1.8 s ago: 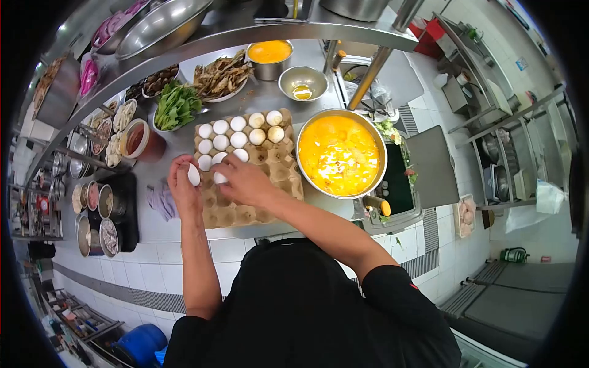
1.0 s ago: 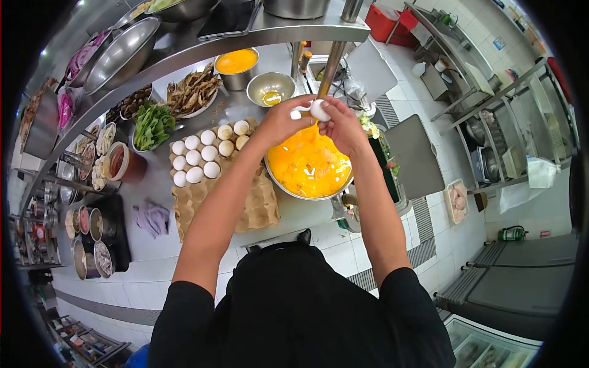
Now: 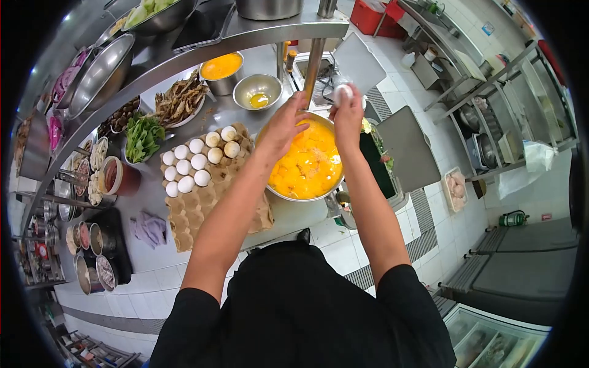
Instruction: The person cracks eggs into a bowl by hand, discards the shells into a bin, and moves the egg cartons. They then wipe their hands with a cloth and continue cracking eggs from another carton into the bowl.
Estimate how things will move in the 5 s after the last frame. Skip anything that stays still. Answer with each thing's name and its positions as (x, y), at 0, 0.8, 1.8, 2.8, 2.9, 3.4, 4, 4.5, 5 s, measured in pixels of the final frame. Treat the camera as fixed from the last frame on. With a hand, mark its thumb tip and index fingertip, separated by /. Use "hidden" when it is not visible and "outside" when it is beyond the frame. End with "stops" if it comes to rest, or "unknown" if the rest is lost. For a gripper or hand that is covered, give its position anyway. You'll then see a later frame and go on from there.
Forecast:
white egg: (342, 94) (317, 125) hidden hidden hidden hidden hidden hidden hidden
white egg: (202, 178) (202, 178) (233, 145) (328, 122) (341, 114) hidden hidden hidden hidden
white egg: (186, 184) (186, 184) (160, 185) (310, 125) (322, 115) (351, 88) (304, 129) (313, 124) hidden
left hand: (295, 93)/(303, 95) (309, 140)/(318, 116) (152, 182)/(155, 173) (319, 133)/(326, 112) (336, 126)/(341, 101) (297, 90)/(299, 92) (298, 139)/(309, 122) (300, 133)/(309, 113) (170, 179)/(161, 173)
right hand: (327, 95)/(329, 87) (305, 127)/(305, 117) (230, 152)/(232, 136) (323, 124)/(323, 121) (342, 113)/(343, 110) (344, 80)/(347, 77) (302, 128)/(298, 126) (312, 128)/(317, 119) (291, 139)/(297, 128)

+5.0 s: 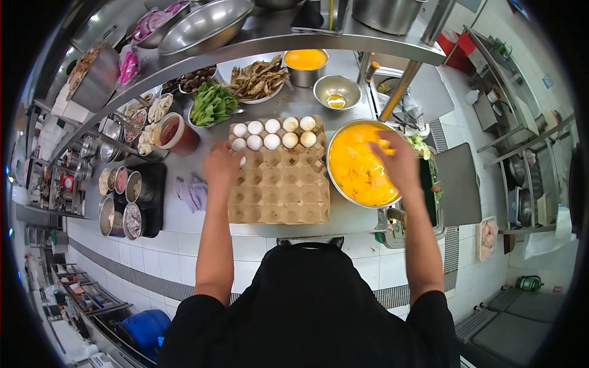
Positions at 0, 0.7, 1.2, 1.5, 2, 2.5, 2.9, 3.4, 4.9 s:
white egg: (254, 142) (303, 125) (404, 109) (385, 137) (430, 134) hidden hidden hidden hidden
white egg: (240, 160) (210, 160) (343, 115) (371, 129) (410, 131) (430, 116) (390, 123) (393, 127) hidden
white egg: (238, 144) (238, 144) (238, 144) (238, 144) (238, 144) (238, 144) (238, 144) (238, 144) (388, 123)
left hand: (240, 150)/(231, 142) (204, 145)/(208, 142) (357, 114)/(356, 106) (382, 141)/(385, 130) (416, 142)/(428, 120) (381, 109)/(378, 107) (382, 129)/(389, 113) (382, 136)/(395, 120) (388, 131)/(390, 115)
right hand: (373, 145)/(378, 136) (300, 134)/(302, 112) (410, 101)/(406, 99) (388, 131)/(379, 130) (426, 132)/(428, 128) (422, 107)/(423, 104) (397, 113)/(388, 113) (385, 128)/(383, 121) (401, 119)/(393, 117)

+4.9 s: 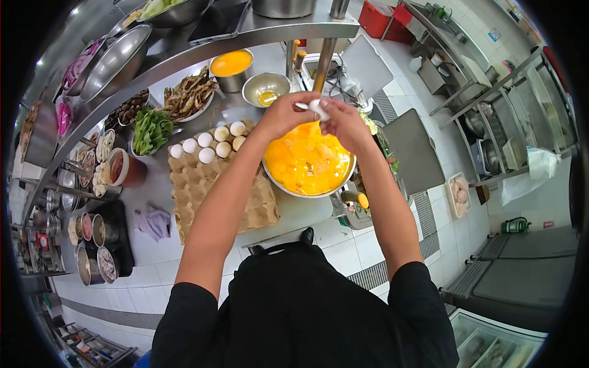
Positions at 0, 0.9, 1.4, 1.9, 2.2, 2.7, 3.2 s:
white egg: (207, 155) (207, 155) (218, 145) (332, 84) (312, 114) (365, 119) hidden
left hand: (315, 116)/(315, 100) (178, 164)/(173, 158) (213, 147)/(211, 135) (276, 103)/(277, 94) (311, 121)/(316, 101) (270, 121)/(269, 102) (294, 204)/(294, 207)
right hand: (326, 101)/(319, 101) (384, 130)/(388, 122) (244, 156)/(244, 129) (340, 77)/(343, 76) (321, 105)/(315, 103) (366, 121)/(383, 105) (348, 120)/(344, 122)

